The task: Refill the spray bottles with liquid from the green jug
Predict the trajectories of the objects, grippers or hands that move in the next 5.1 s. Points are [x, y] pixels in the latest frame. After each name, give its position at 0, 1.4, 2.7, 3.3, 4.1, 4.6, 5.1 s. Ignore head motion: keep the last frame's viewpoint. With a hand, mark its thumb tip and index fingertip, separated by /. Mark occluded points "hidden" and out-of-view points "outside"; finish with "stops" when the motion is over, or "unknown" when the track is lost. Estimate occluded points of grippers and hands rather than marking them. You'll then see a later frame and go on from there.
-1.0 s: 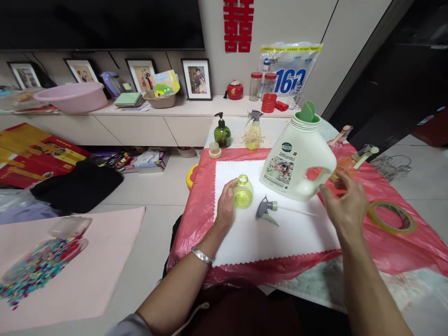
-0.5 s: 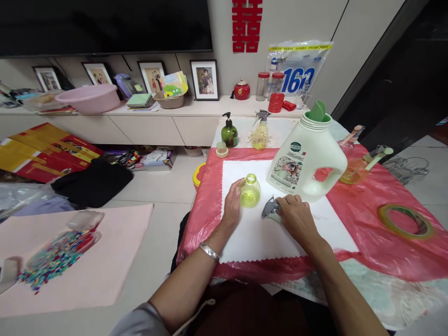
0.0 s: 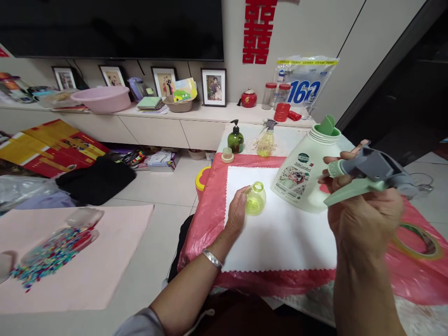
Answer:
grey and green trigger spray head: [371, 173] [262, 184] [258, 182] [255, 180] [260, 179] stops
left hand: [244, 193]/[250, 188] [245, 193]/[251, 188] [261, 195]/[253, 184] [258, 189]/[252, 182] [252, 188]/[252, 182] [248, 188]/[252, 182] [260, 190]/[255, 183]
right hand: [332, 174]/[346, 161] [259, 189]/[256, 179] [256, 190]/[259, 183] [264, 194]/[260, 184] [258, 191]/[259, 182] [258, 191]/[261, 184] [256, 195]/[260, 182]

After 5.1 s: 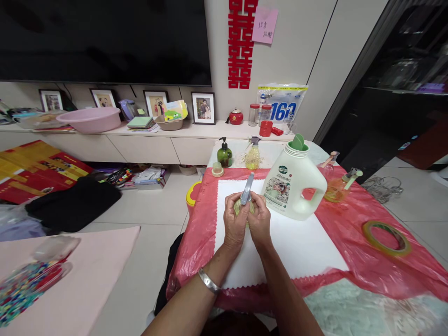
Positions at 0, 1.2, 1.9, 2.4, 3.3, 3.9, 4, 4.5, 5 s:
left hand: [247, 202]/[242, 195] [245, 202]/[241, 197] [238, 200]/[239, 196] [241, 199]/[241, 196] [244, 201]/[241, 196] [240, 200]/[240, 195] stops

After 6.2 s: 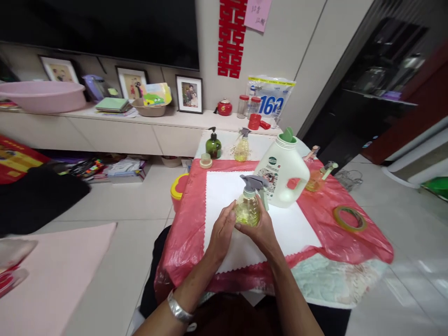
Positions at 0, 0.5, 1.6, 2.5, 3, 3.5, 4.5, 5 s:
round yellow spray bottle: [247, 211] [338, 211] [324, 196] stops
grey and green trigger spray head: [253, 184] [366, 190] [346, 181] stops
ribbed yellow spray bottle: [242, 149] [242, 149] [242, 149] [242, 149] hidden hidden [237, 208] [233, 208]
grey and green trigger spray head: [244, 133] [244, 133] [244, 133] [244, 133] hidden hidden [234, 190] [234, 192]
left hand: [233, 211]/[235, 202] [227, 228]/[229, 215] [228, 234]/[232, 222] [241, 167]/[235, 159] unknown
right hand: [234, 223]/[246, 196] [317, 208]/[339, 197] [328, 211]/[333, 209] [299, 203]/[301, 196] [300, 203]/[302, 196] [302, 203]/[303, 196] [238, 207]/[241, 194] [233, 202]/[236, 196]

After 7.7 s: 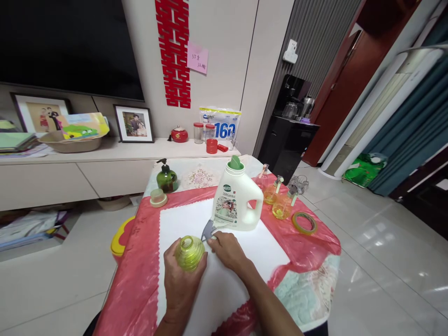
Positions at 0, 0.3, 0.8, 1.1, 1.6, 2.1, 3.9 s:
ribbed yellow spray bottle: [190, 253] [191, 255] [199, 254] [198, 251] [199, 251] [196, 251] [201, 248]
pale green detergent jug: [237, 198] [237, 198] [237, 199] [237, 200] [253, 209] [268, 230] hidden
left hand: [203, 251]/[178, 240] [204, 253]/[180, 242] [208, 256]/[191, 239] [207, 254]/[189, 237] stops
right hand: [209, 241]/[213, 245] [234, 222]/[232, 226] [251, 197]/[253, 196] [250, 195]/[251, 199] [270, 211]/[271, 207] [289, 224]/[287, 218] unknown

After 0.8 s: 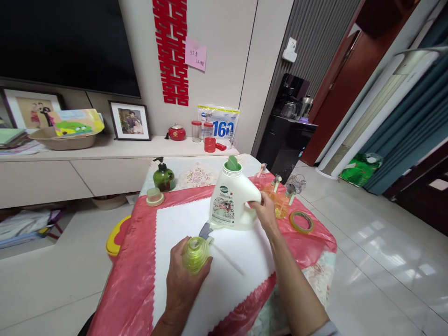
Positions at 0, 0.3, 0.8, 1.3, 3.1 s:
pale green detergent jug: [234, 198] [235, 199] [251, 209] [266, 229] hidden
right hand: [249, 196]/[251, 196] [248, 195]/[249, 198] [268, 210]/[269, 207] [287, 224]/[284, 218] unknown

